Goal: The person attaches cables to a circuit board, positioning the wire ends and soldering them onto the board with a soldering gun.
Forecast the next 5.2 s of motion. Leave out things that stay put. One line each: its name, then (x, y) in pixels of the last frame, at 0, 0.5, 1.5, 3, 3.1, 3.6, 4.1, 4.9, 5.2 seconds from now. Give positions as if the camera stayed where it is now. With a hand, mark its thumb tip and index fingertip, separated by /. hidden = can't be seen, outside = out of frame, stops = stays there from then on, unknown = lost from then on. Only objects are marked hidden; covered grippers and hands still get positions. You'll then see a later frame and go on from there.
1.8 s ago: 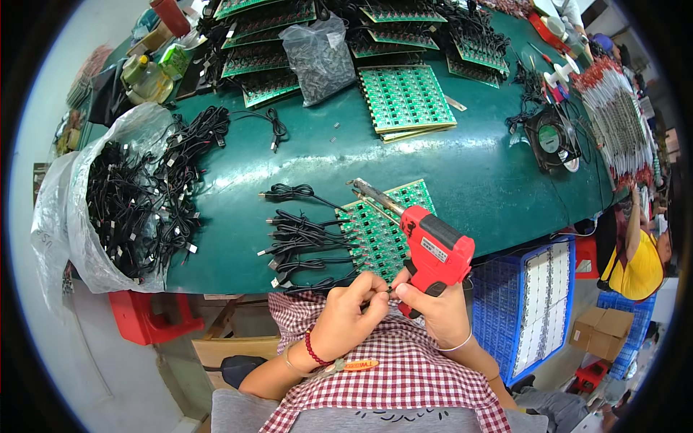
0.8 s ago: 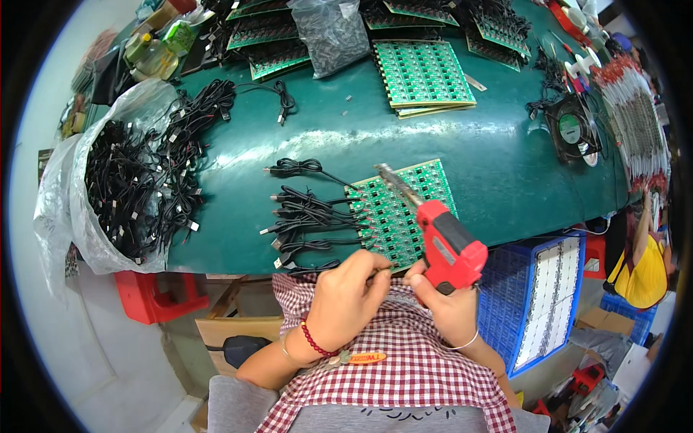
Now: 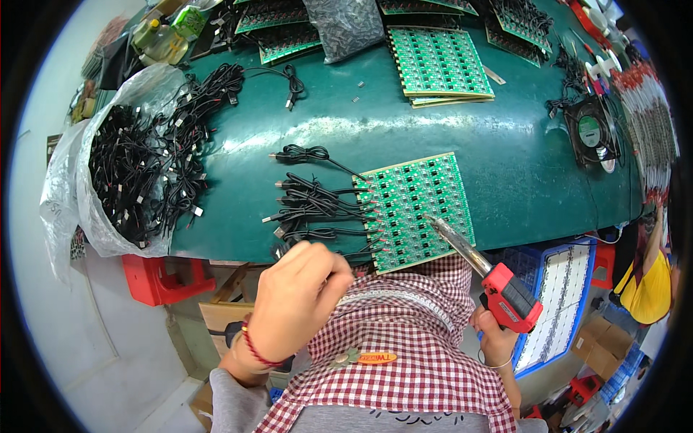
red soldering gun: (509, 297) (487, 316) (497, 313) (480, 323) (480, 323) (496, 317) (537, 263) (524, 236) (542, 245)
black USB cable: (284, 251) (306, 230) hidden (310, 229) (310, 229) (310, 229) (303, 231) (306, 224) (306, 224)
black USB cable: (293, 84) (293, 84) (293, 84) (293, 84) (293, 84) (293, 84) (293, 84) (293, 100) (286, 142)
left hand: (355, 285)/(349, 280) (377, 257)/(377, 254) unknown
right hand: (477, 316)/(480, 307) (458, 337)/(465, 321) (465, 336)/(470, 327) (450, 342)/(457, 332) (449, 341)/(456, 332) (463, 335)/(464, 330) (523, 279)/(508, 250) (507, 250)/(497, 228) (520, 258)/(513, 235)

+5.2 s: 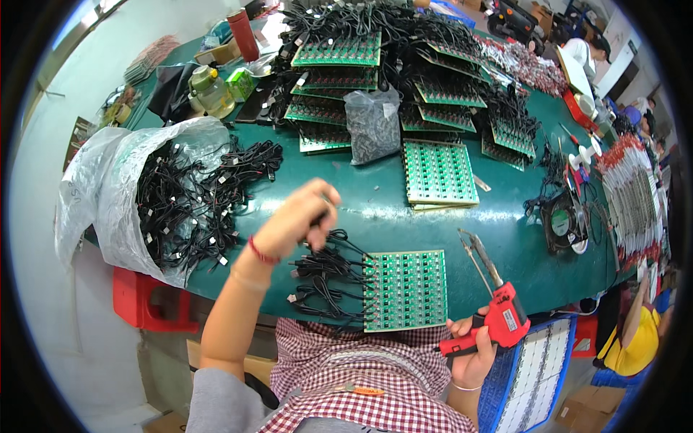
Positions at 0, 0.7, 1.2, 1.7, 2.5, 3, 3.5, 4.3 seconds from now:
red soldering gun: (506, 315) (447, 318) (442, 319) (442, 329) (455, 380) (459, 384) (458, 384) (453, 386)
black USB cable: (317, 225) (350, 323) (344, 326) (308, 323) stops
left hand: (327, 196)/(333, 205) (392, 343)/(392, 340) (387, 346)/(389, 341) (369, 328)/(367, 326) (366, 323)/(364, 321) (366, 322)/(365, 320) unknown
right hand: (486, 325)/(482, 309) (409, 341)/(411, 328) (408, 343)/(408, 336) (408, 347)/(417, 330) (428, 396)/(431, 391) (430, 398)/(432, 394) (430, 399)/(433, 395) (425, 401)/(430, 394)

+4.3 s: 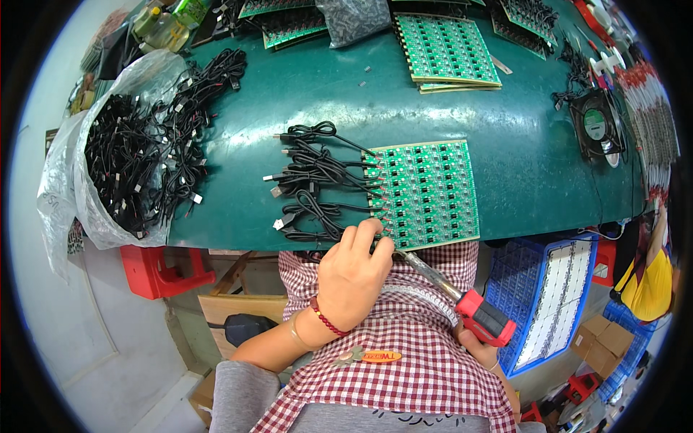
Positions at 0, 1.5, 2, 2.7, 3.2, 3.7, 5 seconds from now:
red soldering gun: (484, 317) (523, 246) (507, 205) (528, 210) (531, 209) (529, 208) (507, 192)
green circuit board panel: (422, 195) (422, 195) (422, 196) (421, 198) (421, 196) (422, 196) (431, 183)
black USB cable: (311, 257) (309, 254) (326, 251) (323, 256) (314, 228) (314, 228) hidden
bunch of black USB cables: (206, 89) (206, 89) (206, 89) (206, 89) (206, 89) (224, 119) (239, 99)
left hand: (380, 251)/(379, 250) (375, 254)/(374, 245) (363, 296)/(372, 266) (366, 301)/(327, 264) (272, 169)/(261, 158) (267, 97)/(247, 74) (367, 210)/(370, 177)
right hand: (453, 336)/(458, 327) (491, 269)/(489, 245) (483, 224)/(475, 199) (501, 229)/(500, 204) (504, 226)/(505, 202) (504, 226)/(503, 201) (448, 226)/(467, 194)

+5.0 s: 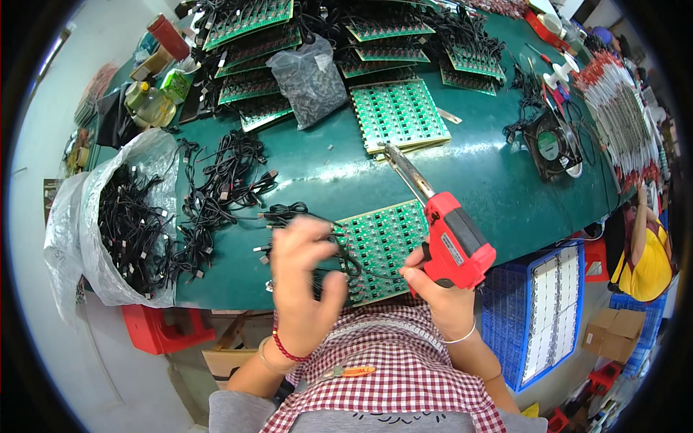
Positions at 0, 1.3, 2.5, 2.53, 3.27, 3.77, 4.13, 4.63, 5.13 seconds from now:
red soldering gun: (455, 238) (441, 234) (465, 268) stops
black USB cable: (346, 260) (336, 256) (290, 219) stops
left hand: (336, 272)/(333, 248) (387, 277)/(387, 274) (353, 220)/(351, 217) stops
right hand: (406, 275)/(420, 246) (408, 277)/(409, 271) (447, 290)/(446, 288) (445, 291)/(445, 294) (438, 296)/(441, 297) (438, 296)/(442, 291) (440, 292)/(440, 304) (440, 294)/(440, 291) (442, 292)/(440, 302)

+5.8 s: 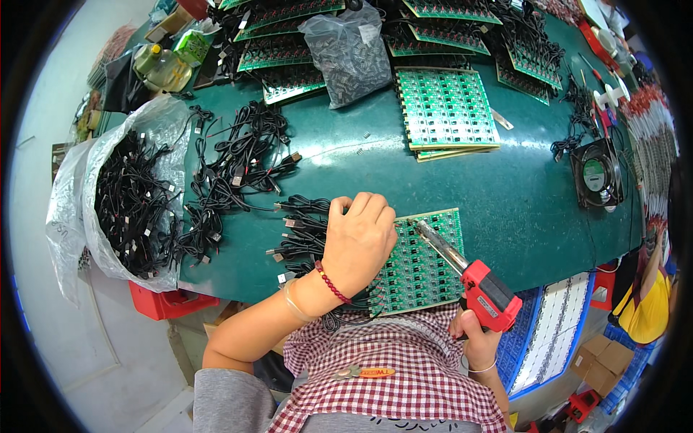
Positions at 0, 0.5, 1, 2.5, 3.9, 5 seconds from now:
red soldering gun: (489, 293) (487, 298) (485, 299) (529, 300) (488, 259) (483, 301)
black USB cable: hidden hidden hidden (271, 127) (351, 241) (318, 224)
left hand: (387, 225)/(387, 221) (387, 227)/(387, 224) (389, 230)/(391, 226) (264, 136)/(271, 132) (409, 276)/(411, 267) (390, 230)/(385, 227)
right hand: (464, 311)/(461, 302) (460, 316)/(462, 307) (459, 316)/(456, 328) (504, 312)/(503, 292) (441, 287)/(444, 275) (453, 323)/(459, 311)

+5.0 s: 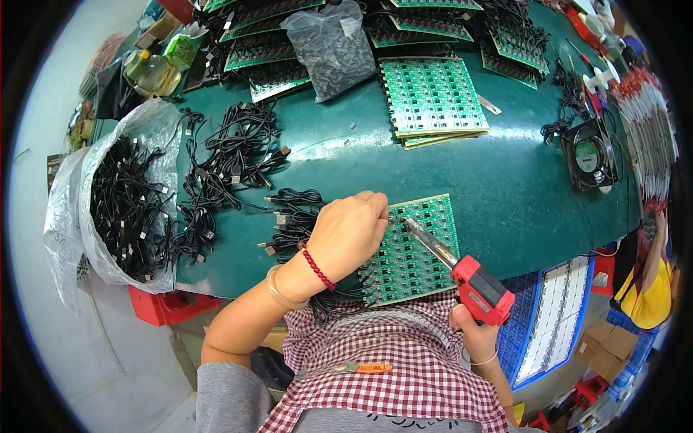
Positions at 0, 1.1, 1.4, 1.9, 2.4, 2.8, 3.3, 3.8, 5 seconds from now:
red soldering gun: (481, 288) (477, 289) (487, 291) (478, 291) (485, 293) (486, 294) (483, 297) (488, 297) (517, 288)
left hand: (380, 219)/(375, 216) (379, 215)/(374, 215) (376, 214)/(372, 213) (377, 214)/(373, 214) (377, 213)/(373, 214) (377, 216)/(372, 215) (381, 221)/(375, 220) (382, 222)/(377, 220) (286, 112)/(280, 105)
right hand: (451, 312)/(456, 299) (451, 309)/(455, 302) (458, 311)/(464, 295) (451, 311)/(456, 300) (457, 312)/(462, 296) (454, 314)/(461, 300) (452, 318)/(457, 309) (458, 313)/(463, 296) (488, 302)/(491, 282)

